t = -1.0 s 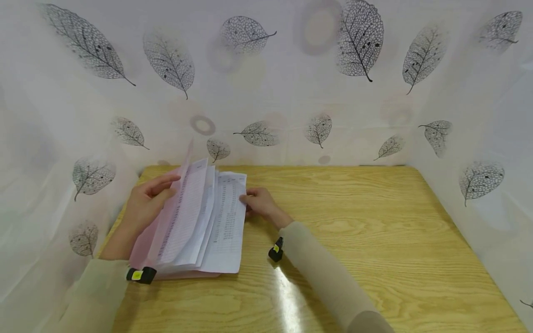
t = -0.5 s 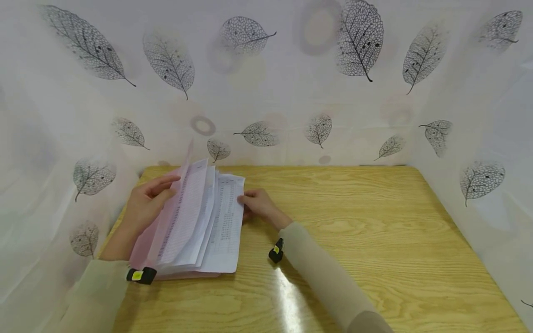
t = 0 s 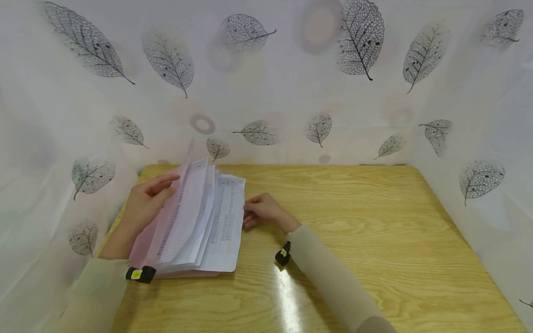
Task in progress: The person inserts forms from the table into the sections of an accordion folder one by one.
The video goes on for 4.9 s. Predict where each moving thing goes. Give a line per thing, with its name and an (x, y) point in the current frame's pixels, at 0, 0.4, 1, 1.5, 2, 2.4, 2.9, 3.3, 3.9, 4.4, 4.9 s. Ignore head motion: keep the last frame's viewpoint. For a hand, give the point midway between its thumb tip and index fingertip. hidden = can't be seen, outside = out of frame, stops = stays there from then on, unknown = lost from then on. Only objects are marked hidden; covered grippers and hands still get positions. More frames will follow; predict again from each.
white printed form: (214, 223) (210, 222) (204, 222) (200, 221) (195, 221) (194, 221) (193, 222) (191, 222) (190, 221) (191, 221) hidden
right hand: (241, 209) (237, 207) (231, 206) (226, 206) (222, 206) (220, 206) (219, 207) (218, 207) (218, 208) (220, 207) (226, 205)

